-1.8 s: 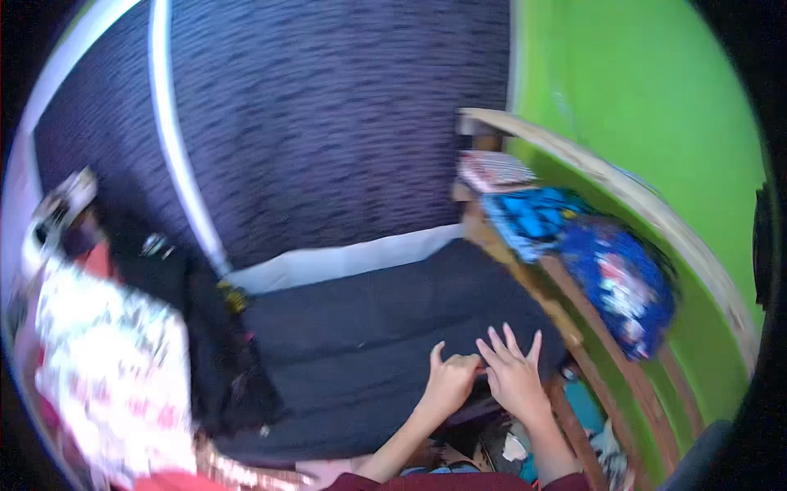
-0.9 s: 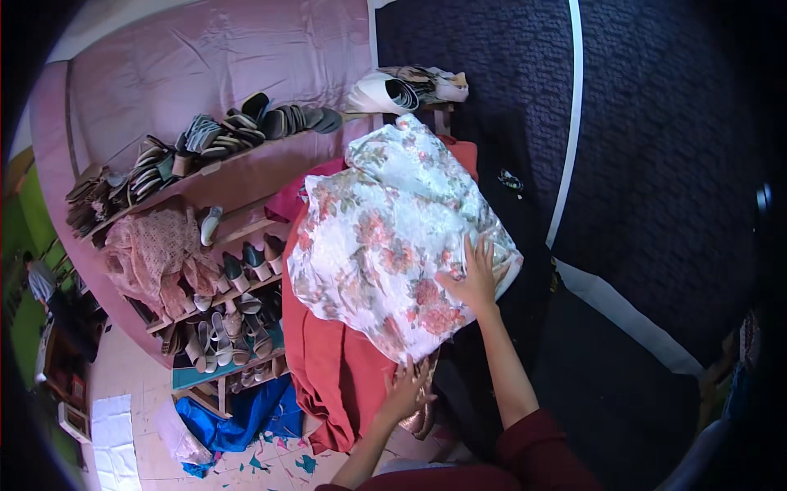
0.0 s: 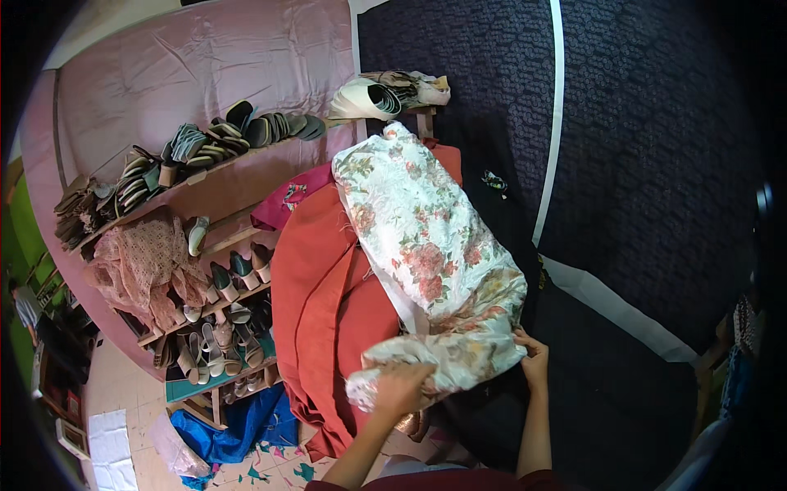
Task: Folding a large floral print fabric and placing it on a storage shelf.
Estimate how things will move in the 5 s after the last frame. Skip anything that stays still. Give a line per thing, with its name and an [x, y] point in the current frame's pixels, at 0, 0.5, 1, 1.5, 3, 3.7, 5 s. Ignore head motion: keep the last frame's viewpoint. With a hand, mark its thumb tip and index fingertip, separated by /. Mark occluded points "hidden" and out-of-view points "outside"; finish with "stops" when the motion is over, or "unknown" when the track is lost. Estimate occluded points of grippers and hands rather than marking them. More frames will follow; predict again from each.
large white floral print fabric: [433, 268] [429, 281] [464, 297] [543, 328] [602, 330] [649, 326] [664, 334]
left hand: [433, 392]/[433, 368] [487, 428]/[489, 392] [425, 329]/[434, 294] [489, 355]/[520, 317] [532, 361]/[556, 330] [545, 330]/[542, 325] [569, 336]/[540, 324]
right hand: [515, 352]/[513, 339] [490, 379]/[516, 344] [564, 378]/[563, 346] [621, 381]/[642, 348] [614, 441]/[632, 401] [662, 446]/[661, 438] [674, 423]/[672, 422]

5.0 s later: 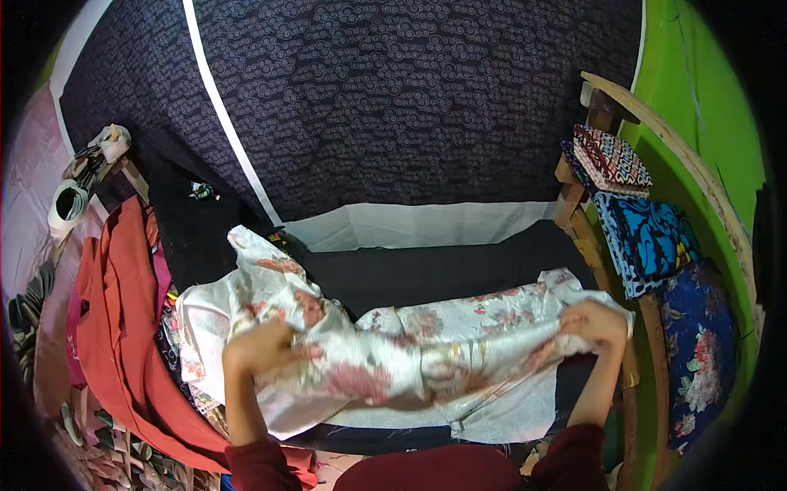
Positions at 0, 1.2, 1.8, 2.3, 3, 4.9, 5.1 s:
large white floral print fabric: [400, 356] [418, 359] [401, 327] [390, 323] [381, 338] [446, 449] [434, 437]
left hand: [321, 354]/[293, 350] [311, 333]/[312, 324] [370, 366]/[354, 319] [357, 373]/[356, 358] [366, 432]/[343, 408] outside outside/[340, 483]
right hand: [561, 331]/[558, 327] [539, 330]/[541, 320] [497, 348]/[496, 316] [524, 214]/[529, 219] [497, 293]/[517, 260] outside [473, 466]/[485, 444]

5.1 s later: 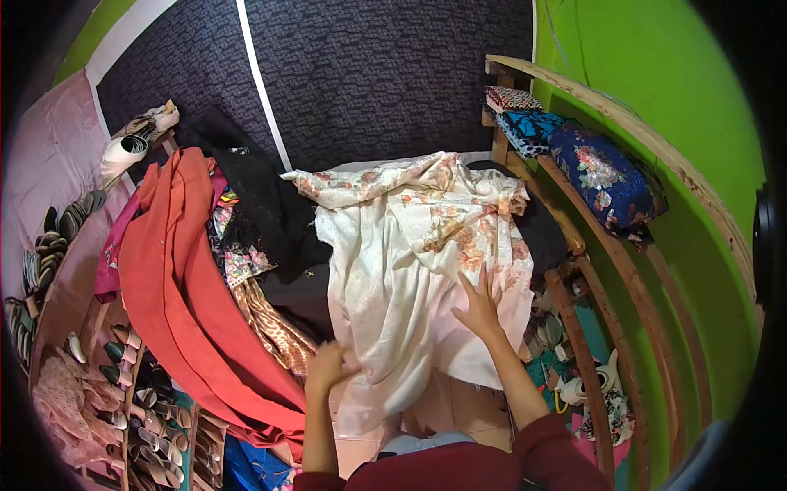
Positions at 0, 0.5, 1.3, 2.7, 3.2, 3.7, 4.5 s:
large white floral print fabric: [421, 270] [416, 250] [407, 271] [389, 268] [401, 259] [411, 228] [422, 229]
left hand: [367, 368]/[349, 349] [334, 311]/[331, 296] [391, 327]/[398, 312] [322, 298]/[319, 283] [344, 222]/[345, 208] [338, 160]/[332, 145] [356, 209]/[357, 205]
right hand: [459, 306]/[461, 278] [493, 277]/[488, 265] [411, 391]/[402, 369] [461, 286]/[465, 266] [512, 235]/[507, 219] [504, 173]/[507, 161] [492, 229]/[488, 222]

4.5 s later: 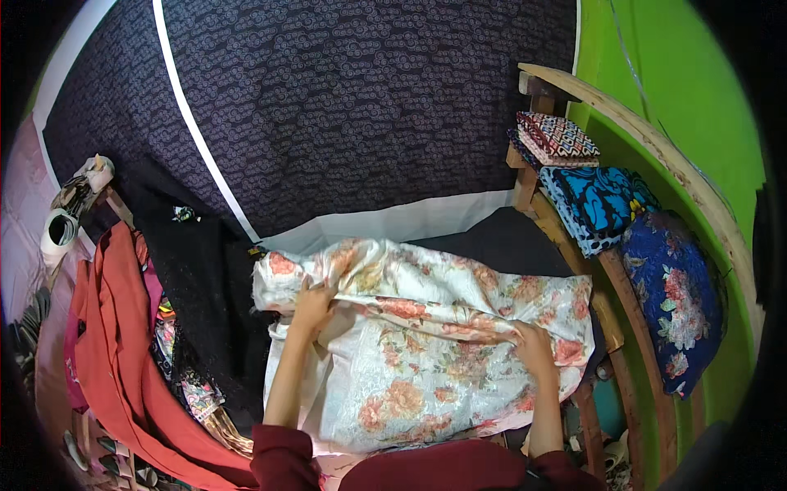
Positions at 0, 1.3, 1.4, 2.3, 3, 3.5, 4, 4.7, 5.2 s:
large white floral print fabric: [424, 338] [407, 337] [407, 339] [416, 338] [413, 328] [406, 331] [405, 346] [405, 301] [410, 325]
left hand: [334, 302]/[335, 295] [319, 369]/[314, 366] [312, 390]/[304, 386] [333, 297]/[342, 290] [374, 328]/[366, 296] [359, 363]/[352, 360] [333, 340]/[333, 325] [302, 248]/[290, 230] [335, 332]/[315, 316]
right hand: [518, 334]/[513, 325] [500, 299]/[497, 298] [502, 284]/[501, 287] [503, 277]/[503, 276] [458, 304]/[456, 272] [494, 356]/[465, 352] [491, 308]/[486, 282] [489, 216]/[492, 193] [464, 307]/[464, 275]

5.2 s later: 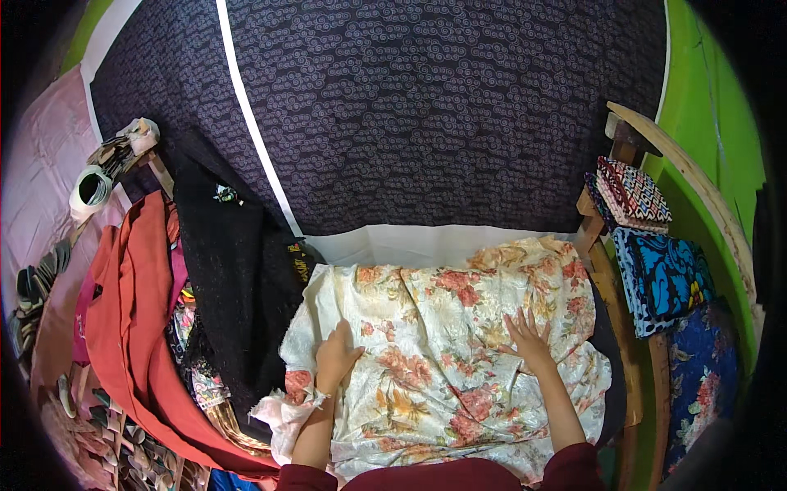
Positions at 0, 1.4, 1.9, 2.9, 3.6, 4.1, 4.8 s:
large white floral print fabric: [440, 358] [435, 384] [416, 399] [436, 380] [434, 378] [433, 363] [437, 376]
left hand: [361, 349]/[343, 328] [274, 450]/[278, 445] [298, 463]/[300, 453] [342, 365]/[328, 347] [330, 323]/[316, 302] [312, 280]/[315, 267] [332, 363]/[328, 339]
right hand: [499, 350]/[507, 316] [479, 466]/[489, 438] [483, 466]/[494, 444] [557, 351]/[583, 325] [563, 340]/[575, 336] [569, 319]/[570, 319] [562, 356]/[572, 334]

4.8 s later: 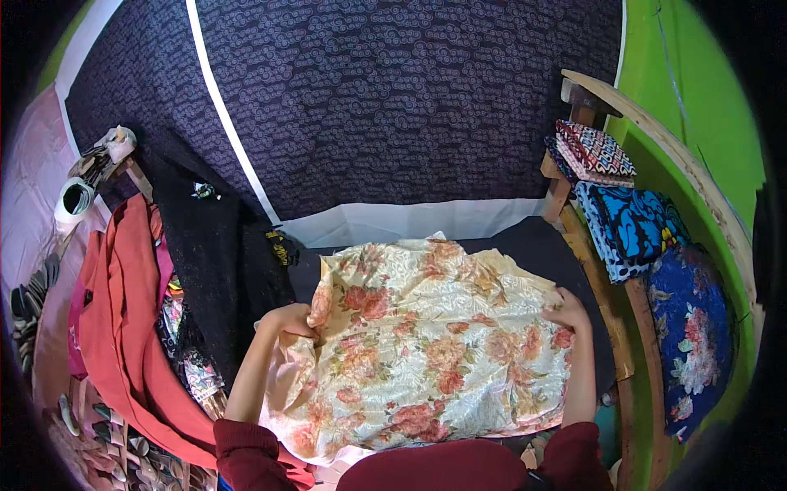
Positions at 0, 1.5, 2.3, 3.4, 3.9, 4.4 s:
large white floral print fabric: [421, 346] [415, 289] [419, 368] [419, 244] [420, 311] [417, 331]
left hand: [317, 343]/[311, 321] [306, 226]/[302, 216] [272, 392]/[295, 353] [286, 112]/[288, 110] [351, 239]/[343, 206] [330, 313]/[342, 264]
right hand: [545, 318]/[552, 296] [515, 211]/[517, 201] [581, 336]/[564, 324] [529, 114]/[528, 109] [480, 223]/[488, 200] [471, 296]/[461, 252]

